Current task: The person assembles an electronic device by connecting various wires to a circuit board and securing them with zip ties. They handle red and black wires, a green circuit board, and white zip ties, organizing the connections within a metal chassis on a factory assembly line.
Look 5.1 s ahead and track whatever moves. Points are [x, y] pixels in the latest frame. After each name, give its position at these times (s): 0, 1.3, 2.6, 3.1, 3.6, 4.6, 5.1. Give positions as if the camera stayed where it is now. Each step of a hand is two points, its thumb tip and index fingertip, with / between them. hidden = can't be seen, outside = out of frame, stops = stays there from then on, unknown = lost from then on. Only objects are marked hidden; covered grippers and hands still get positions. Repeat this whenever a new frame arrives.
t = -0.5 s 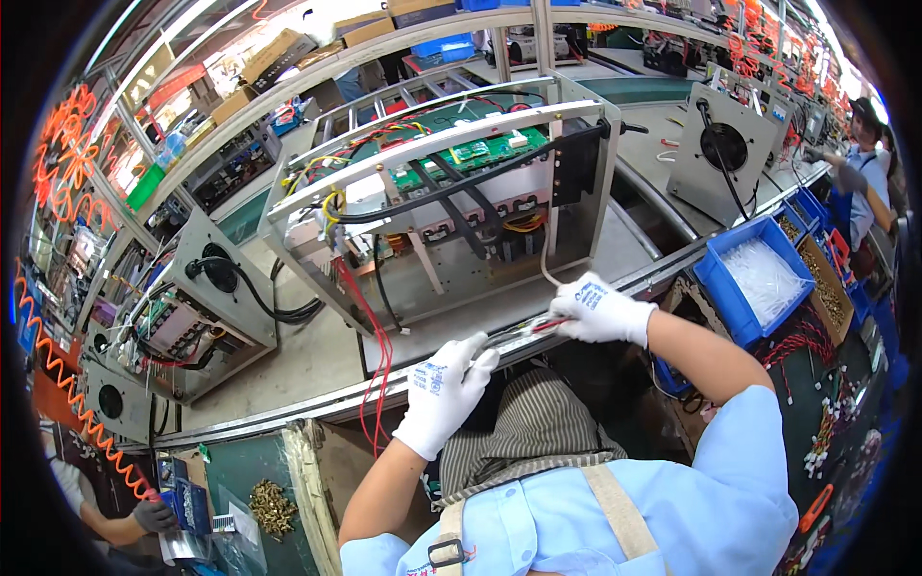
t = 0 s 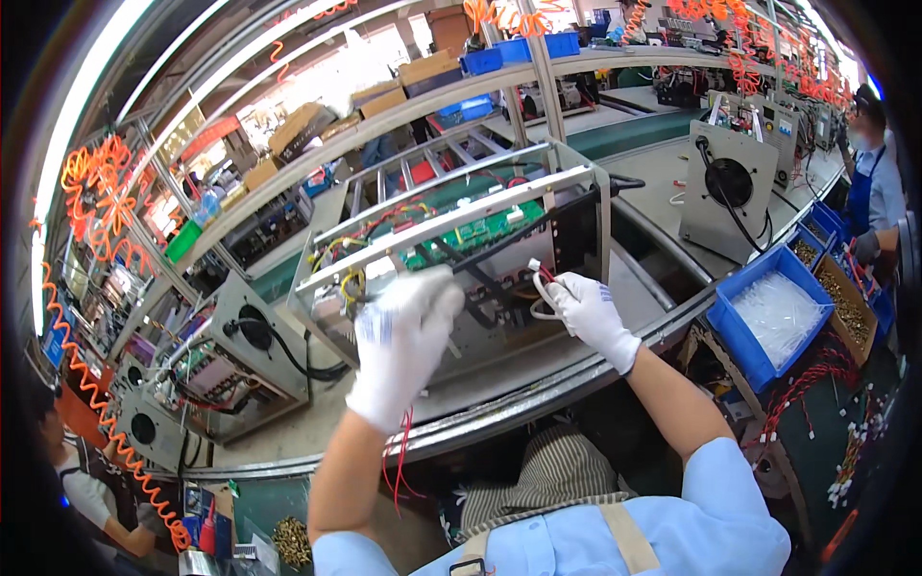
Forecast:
white-sleeved red and black wire harness: [545, 298] [400, 157] [405, 215] [383, 235] [399, 207] stops
left hand: [453, 294]/[447, 278] [332, 66]/[322, 78] [311, 247]/[303, 255] [308, 250]/[301, 257] [356, 260]/[346, 248] [329, 291]/[310, 275] [331, 199]/[352, 206]
right hand: [543, 292]/[542, 300] [554, 254]/[551, 230] [502, 182]/[500, 186] [513, 231]/[507, 207] [479, 217]/[513, 212] [505, 218]/[515, 210] [489, 236]/[504, 223]

